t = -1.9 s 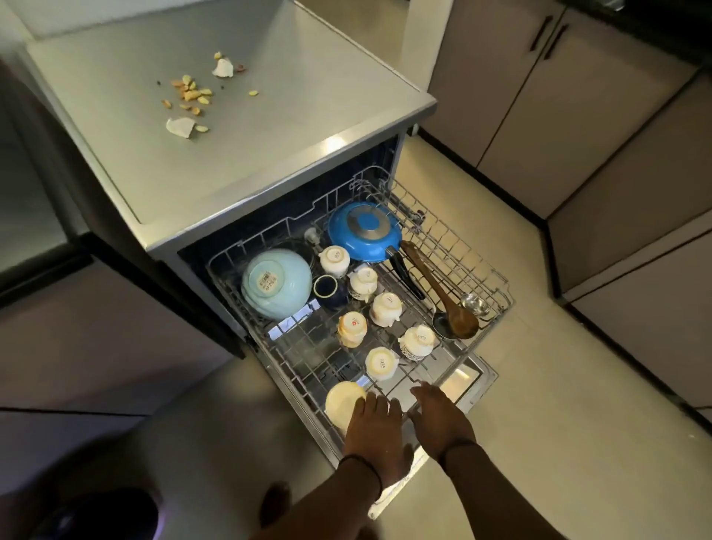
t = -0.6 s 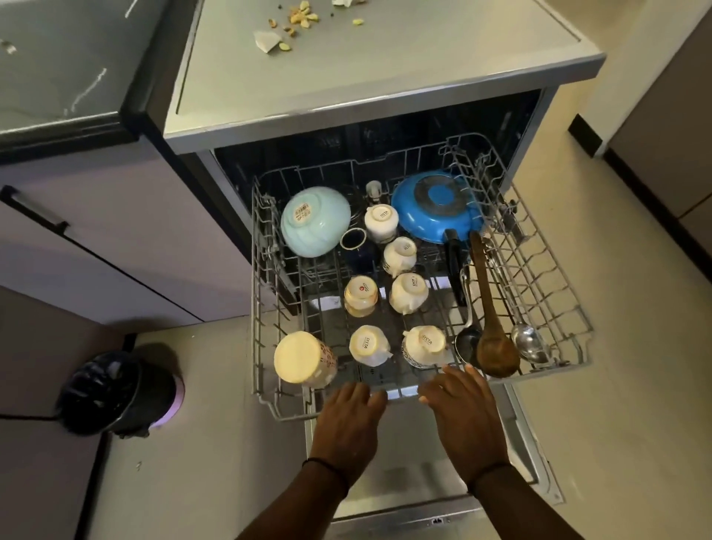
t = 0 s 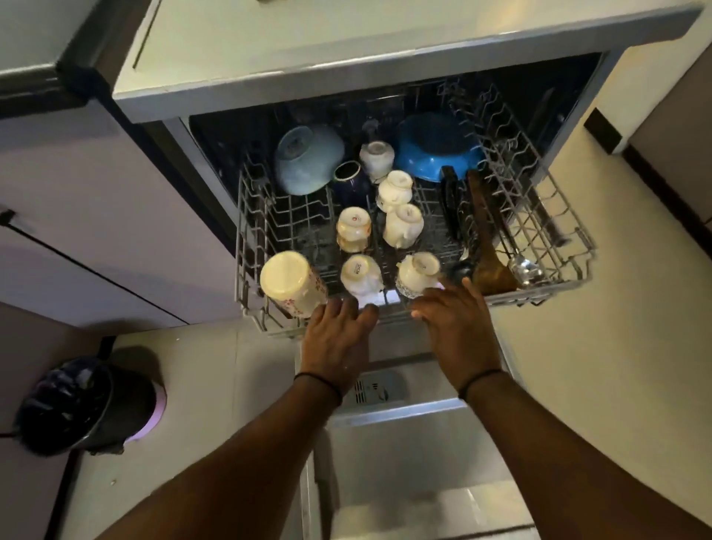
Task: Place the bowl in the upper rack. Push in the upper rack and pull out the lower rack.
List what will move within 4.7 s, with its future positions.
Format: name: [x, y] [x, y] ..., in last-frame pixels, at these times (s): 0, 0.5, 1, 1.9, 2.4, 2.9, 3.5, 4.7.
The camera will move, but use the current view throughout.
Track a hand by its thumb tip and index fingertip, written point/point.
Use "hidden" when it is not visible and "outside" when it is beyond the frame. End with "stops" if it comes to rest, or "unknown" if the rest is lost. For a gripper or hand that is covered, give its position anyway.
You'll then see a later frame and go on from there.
upper dishwasher rack: [400, 217] [355, 169] [356, 139] [369, 151] [369, 151] [369, 151] [369, 151] hidden
left hand: [359, 326]/[364, 316] [338, 246]/[344, 236] [332, 219]/[333, 203] [349, 220]/[334, 182] [312, 249]/[303, 196] unknown
right hand: [418, 314]/[413, 310] [392, 226]/[389, 228] [380, 198]/[375, 199] [372, 209]/[371, 176] [352, 232]/[350, 177] unknown

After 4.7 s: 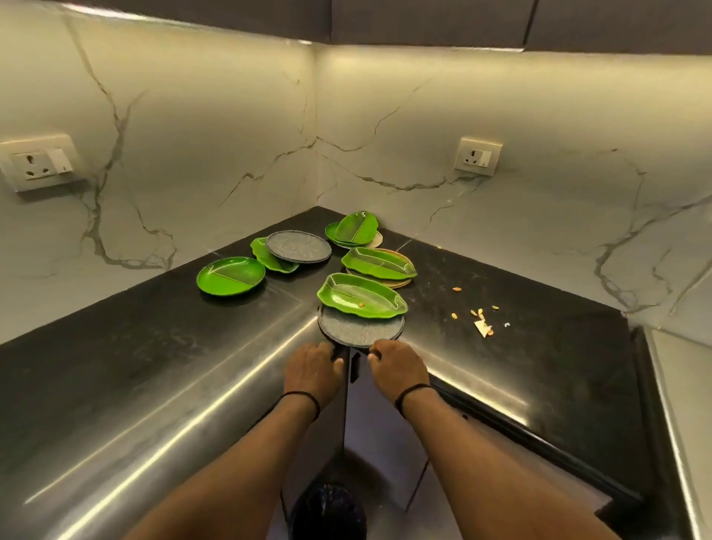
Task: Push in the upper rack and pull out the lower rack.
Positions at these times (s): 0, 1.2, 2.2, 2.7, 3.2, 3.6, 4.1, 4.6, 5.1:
grey speckled plate: [360, 326] [358, 321] [362, 318] [292, 324] [271, 327] stops
long green leaf-shaped platter: [362, 296] [367, 276] [376, 283] [343, 293] [330, 296] stops
long green leaf-shaped platter: [379, 264] [379, 264] [379, 264] [379, 264] [379, 264] [379, 264] [376, 269] [378, 266] [421, 305]
left hand: [340, 358]/[329, 358] [357, 281]/[357, 296] [327, 315]/[317, 312] [252, 323]/[247, 322] [253, 323]/[246, 317] [320, 310]/[317, 301] [370, 300]/[360, 299] [375, 310]/[361, 305] [375, 324]/[370, 312]
right hand: [370, 352]/[372, 356] [389, 275]/[384, 270] [384, 293]/[387, 286] [345, 307]/[346, 298] [330, 329]/[334, 316] [353, 287]/[357, 291] [373, 272]/[375, 266] [392, 275]/[390, 271] [425, 311]/[425, 317]

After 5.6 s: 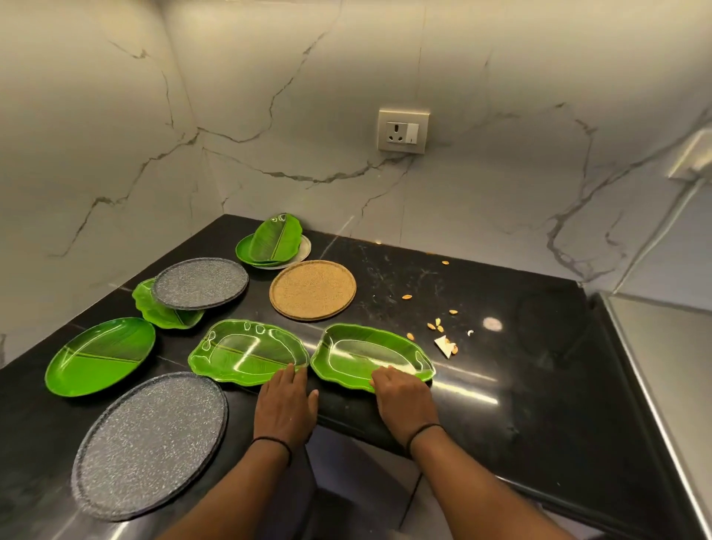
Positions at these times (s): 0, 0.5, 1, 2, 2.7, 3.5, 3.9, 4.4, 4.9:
left hand: [312, 415]/[302, 387] [451, 501]/[447, 478] outside outside outside outside outside outside outside
right hand: [381, 392]/[379, 391] [538, 534]/outside outside outside outside outside outside outside outside

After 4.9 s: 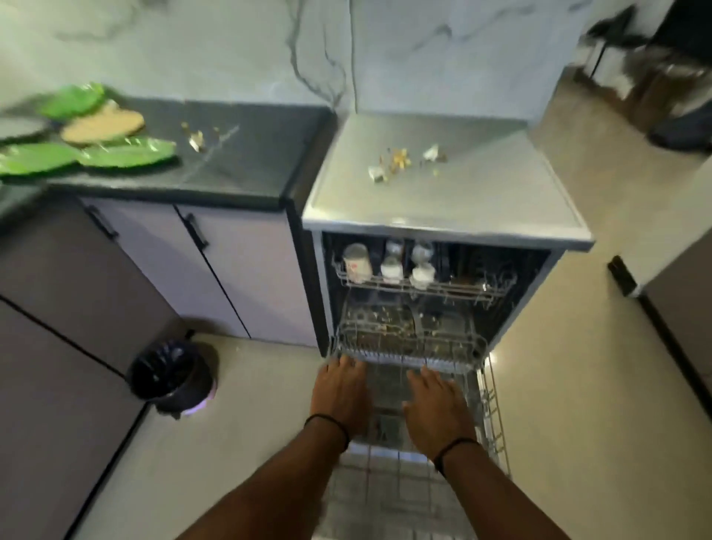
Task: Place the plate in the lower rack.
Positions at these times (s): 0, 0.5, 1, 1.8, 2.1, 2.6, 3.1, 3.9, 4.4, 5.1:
grey speckled plate: hidden outside outside outside outside outside outside outside [11, 137] outside
tan speckled plate: [103, 126] [103, 126] [103, 126] [103, 126] [103, 126] [103, 126] [103, 126] [103, 126] [96, 119] [94, 53]
left hand: [362, 380]/[363, 366] [213, 213]/[208, 190] outside outside outside outside outside outside outside outside
right hand: [402, 394]/[411, 362] [264, 196]/[282, 138] outside outside outside outside outside [29, 56]/[45, 71] [99, 103]/[105, 110] [78, 9]/[88, 11]

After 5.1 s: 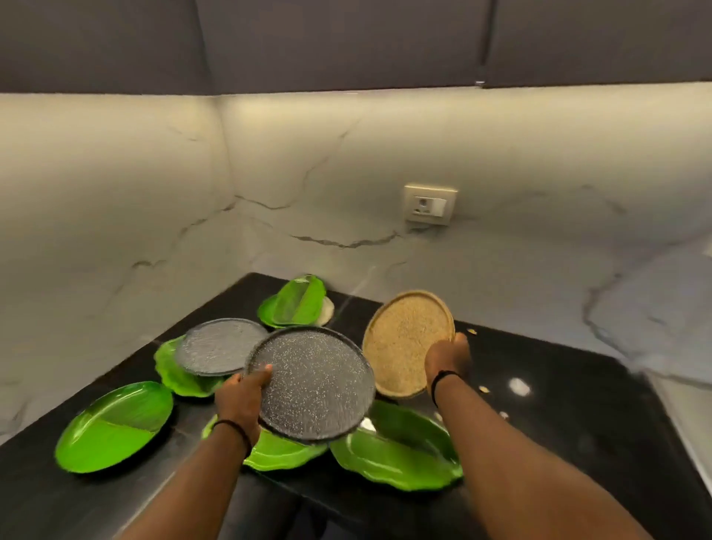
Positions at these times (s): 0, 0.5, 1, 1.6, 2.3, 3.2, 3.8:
grey speckled plate: [310, 383] outside hidden hidden hidden hidden outside
tan speckled plate: [408, 343] outside hidden hidden hidden hidden hidden
left hand: [272, 371]/[269, 372] outside unknown
right hand: [450, 346]/[449, 336] outside unknown

